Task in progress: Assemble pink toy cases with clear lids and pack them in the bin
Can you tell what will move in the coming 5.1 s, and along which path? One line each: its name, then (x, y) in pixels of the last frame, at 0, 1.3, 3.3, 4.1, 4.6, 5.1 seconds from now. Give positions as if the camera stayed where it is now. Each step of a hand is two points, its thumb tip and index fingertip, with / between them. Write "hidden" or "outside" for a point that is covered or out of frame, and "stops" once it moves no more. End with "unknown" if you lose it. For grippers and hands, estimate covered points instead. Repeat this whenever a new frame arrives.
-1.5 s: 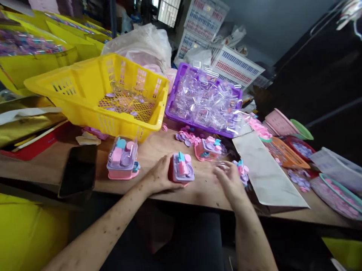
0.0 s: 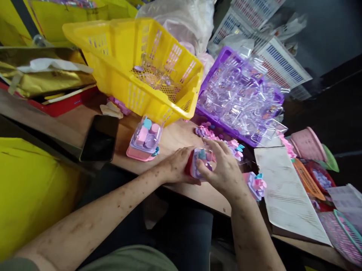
pink toy case with purple top: (198, 164) (197, 164) (197, 166) (200, 166) (199, 166) (187, 155)
clear plastic lid: (205, 160) (200, 159) (205, 162) (204, 162) (204, 162) (192, 149)
left hand: (200, 186)/(201, 149) (200, 185)/(199, 150) (202, 186)/(198, 155) (200, 186)/(196, 156) (202, 187)/(196, 154) (185, 193)/(196, 172)
right hand: (200, 159)/(202, 140) (197, 160)/(196, 144) (194, 160)/(200, 150) (195, 154)/(201, 145) (192, 155)/(198, 145) unknown

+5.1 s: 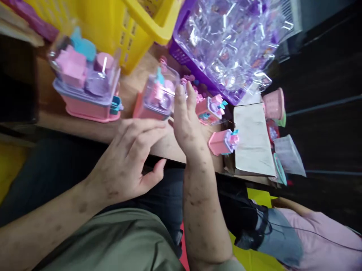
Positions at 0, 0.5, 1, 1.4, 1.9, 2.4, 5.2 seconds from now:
pink toy case with purple top: (166, 112) (149, 95) stops
pink toy case with purple top: (223, 142) (222, 146) (190, 141) (189, 141) (189, 143) (190, 145) (210, 168)
clear plastic lid: (171, 102) (153, 82) stops
clear plastic lid: hidden hidden hidden hidden (241, 5) outside hidden
left hand: (162, 155)/(175, 127) (188, 163)/(194, 153) (184, 160)/(190, 120) (187, 165)/(191, 121) (187, 165)/(190, 123) (191, 166)/(190, 125) (217, 169)/(221, 127)

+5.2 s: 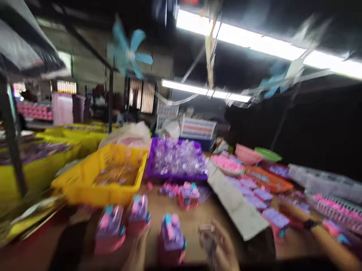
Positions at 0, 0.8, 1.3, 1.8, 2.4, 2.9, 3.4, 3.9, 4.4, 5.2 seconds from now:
pink toy case with purple top: (172, 238) (169, 230) (169, 232) (169, 231) (168, 231) (169, 231) (169, 231) (169, 231) (170, 231) (172, 231)
left hand: (174, 236)/(167, 208) (175, 254)/(167, 216) (175, 255)/(167, 218) (175, 256)/(167, 216) (175, 254)/(166, 217) (177, 253)/(166, 220) (177, 254)/(166, 220) (177, 253)/(165, 225) (176, 254)/(166, 222) (176, 253)/(166, 218)

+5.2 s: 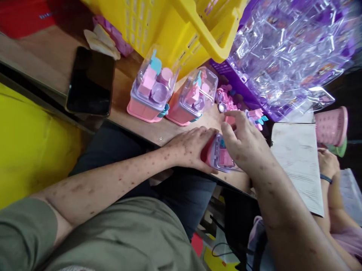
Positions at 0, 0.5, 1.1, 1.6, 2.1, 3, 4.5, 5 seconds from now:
pink toy case with purple top: (219, 153) (218, 153) (221, 153) (220, 154) (224, 147) (213, 123) stops
clear plastic lid: (227, 152) (226, 150) (231, 149) (232, 153) (229, 139) (224, 116) stops
left hand: (215, 174)/(218, 136) (215, 175)/(217, 137) (217, 176)/(218, 134) (215, 173)/(217, 137) (222, 173)/(223, 126) (205, 171)/(213, 172) unknown
right hand: (221, 124)/(221, 115) (217, 124)/(221, 114) (229, 106)/(220, 115) (213, 109)/(213, 110) unknown

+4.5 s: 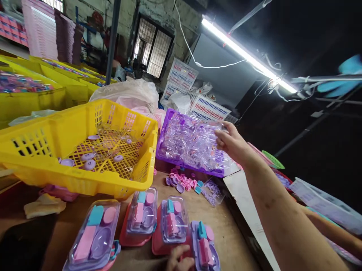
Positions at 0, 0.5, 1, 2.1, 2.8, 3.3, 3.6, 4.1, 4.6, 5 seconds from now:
pink toy case with purple top: hidden hidden outside (214, 259) (213, 259) (213, 261) (214, 260) (214, 262) stops
clear plastic lid: (214, 137) (268, 248) outside (225, 262) (218, 257) (217, 259) (219, 256) stops
right hand: (208, 134)/(213, 127) outside outside outside/(213, 229) (210, 254)/(208, 222) (210, 255)/(207, 230) (210, 253)/(208, 229) (210, 252)/(207, 232) (210, 254)/(207, 224) (207, 250)/(205, 224)

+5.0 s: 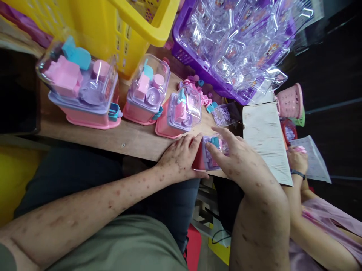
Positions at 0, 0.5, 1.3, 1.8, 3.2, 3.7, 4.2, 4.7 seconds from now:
clear plastic lid: (216, 151) (215, 151) (215, 151) (214, 153) (208, 154) (217, 154) stops
left hand: (207, 176)/(202, 135) (212, 177)/(204, 136) (211, 176)/(203, 137) (209, 178)/(203, 135) (206, 177)/(204, 139) stops
right hand: (207, 144)/(212, 129) (210, 154)/(212, 136) (210, 154)/(210, 139) (207, 141)/(201, 121) (207, 137)/(202, 122) (212, 150)/(217, 134) (209, 155)/(216, 138) (208, 152)/(217, 138)

